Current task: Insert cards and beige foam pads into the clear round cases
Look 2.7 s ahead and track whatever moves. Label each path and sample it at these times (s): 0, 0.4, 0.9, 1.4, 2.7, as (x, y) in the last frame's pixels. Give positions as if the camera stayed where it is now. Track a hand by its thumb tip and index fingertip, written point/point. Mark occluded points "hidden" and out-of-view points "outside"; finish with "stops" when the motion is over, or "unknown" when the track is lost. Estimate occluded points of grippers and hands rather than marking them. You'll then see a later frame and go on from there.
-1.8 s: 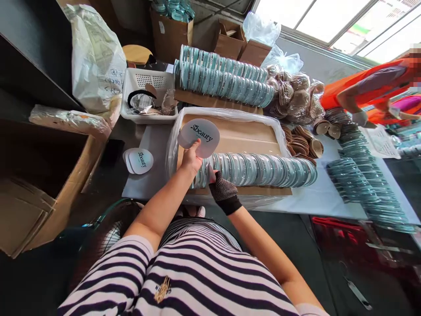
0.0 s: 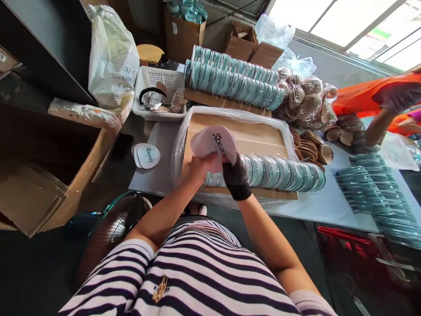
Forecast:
stack of white printed oval cards: (210, 147) (192, 138) (188, 138) (185, 142) (153, 162)
white printed oval card: (221, 146) (211, 193) (203, 176) (202, 168) hidden
left hand: (215, 154)/(207, 147) (193, 139)/(188, 135) (191, 140)/(188, 137) (185, 144)/(185, 141) (197, 161)/(197, 154)
right hand: (225, 160)/(224, 153) (217, 196)/(217, 185) (208, 178)/(208, 179) (202, 177)/(201, 179) (202, 178)/(202, 182)

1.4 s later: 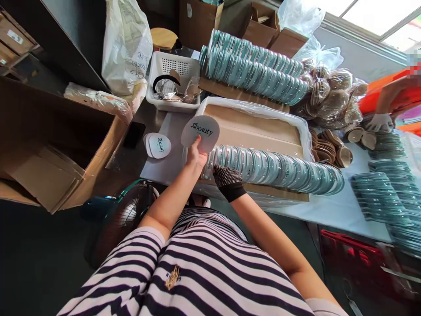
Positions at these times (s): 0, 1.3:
stack of white printed oval cards: (201, 133) (166, 151)
left hand: (200, 135)/(199, 132) (211, 153)/(210, 146)

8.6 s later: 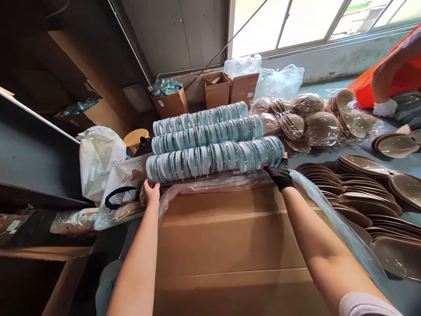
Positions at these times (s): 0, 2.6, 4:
row of clear round cases: (214, 160) (68, 264) (68, 264)
large cardboard sheet: (234, 250) outside hidden
right hand: (263, 162)/(282, 151) outside outside

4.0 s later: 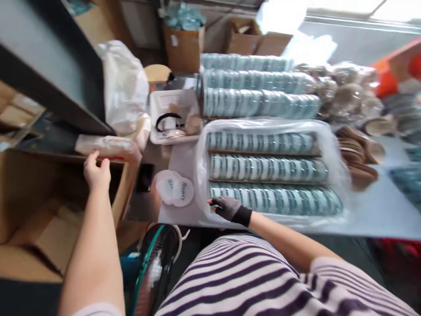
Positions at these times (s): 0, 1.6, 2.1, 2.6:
left hand: (111, 161)/(103, 153) (78, 220)/(13, 223) unknown

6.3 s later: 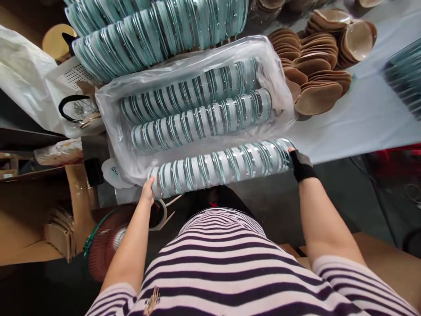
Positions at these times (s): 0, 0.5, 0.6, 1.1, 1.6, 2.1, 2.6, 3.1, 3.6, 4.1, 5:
row of clear round cases: (221, 168) (227, 182) (227, 182) (223, 154) (222, 157) stops
right hand: (289, 149)/(286, 156) (303, 156)/(300, 162) (295, 162)/(293, 169) (287, 132)/(283, 137) (199, 148)/(199, 149) (159, 161)/(159, 159) (162, 182)/(162, 179) (173, 166)/(175, 162) (171, 156)/(172, 155) (183, 191)/(184, 189) (192, 181)/(194, 180)

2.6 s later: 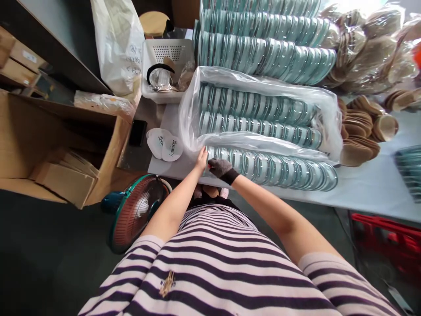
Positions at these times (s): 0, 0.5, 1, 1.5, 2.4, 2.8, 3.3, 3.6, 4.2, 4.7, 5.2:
left hand: (205, 150)/(205, 145) (218, 157)/(217, 149) (220, 161)/(221, 153) (220, 161)/(220, 153) unknown
right hand: (210, 168)/(207, 165) (225, 158)/(224, 156) (224, 149)/(223, 149) (220, 184)/(218, 183) (234, 179)/(232, 179) (248, 162)/(246, 159) (246, 157)/(243, 155) (249, 174)/(247, 173) (264, 157)/(261, 152) (259, 158)/(256, 156) (257, 187)/(253, 186)

